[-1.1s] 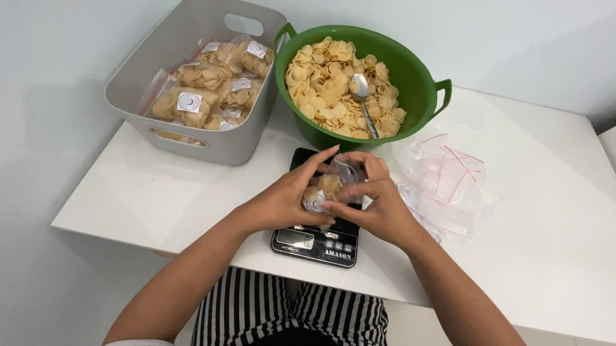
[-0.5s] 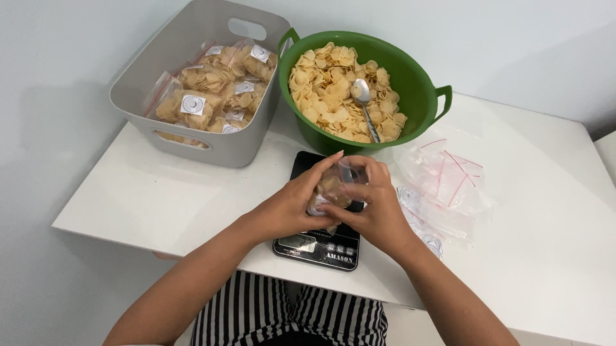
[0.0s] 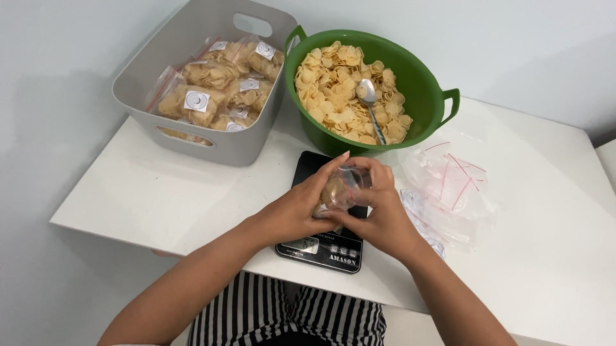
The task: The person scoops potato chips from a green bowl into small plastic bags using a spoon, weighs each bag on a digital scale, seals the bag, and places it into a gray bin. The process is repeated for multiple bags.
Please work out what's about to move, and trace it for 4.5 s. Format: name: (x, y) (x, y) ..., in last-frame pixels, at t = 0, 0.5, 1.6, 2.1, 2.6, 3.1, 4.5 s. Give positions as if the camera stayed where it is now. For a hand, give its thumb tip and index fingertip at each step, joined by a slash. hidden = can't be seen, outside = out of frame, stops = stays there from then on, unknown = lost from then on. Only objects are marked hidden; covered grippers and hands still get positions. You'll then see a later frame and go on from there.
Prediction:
right hand: (327, 214)/(332, 205) (335, 215)/(346, 201) (332, 200)/(343, 202) (334, 196)/(350, 202) (334, 205)/(349, 201) (332, 205)/(351, 201) (336, 208)/(342, 201)

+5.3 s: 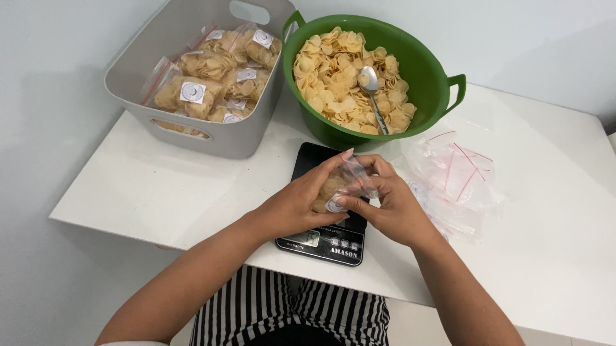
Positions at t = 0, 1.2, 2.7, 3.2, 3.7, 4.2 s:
left hand: (348, 221)/(350, 155) (353, 229)/(349, 154) (306, 152)/(303, 134) (309, 155)/(305, 139) (308, 156)/(306, 140) (319, 161)/(308, 137)
right hand: (336, 199)/(338, 195) (336, 192)/(341, 187) (379, 157)/(379, 149) (371, 164)/(373, 155) (370, 166)/(372, 154) (360, 169)/(366, 153)

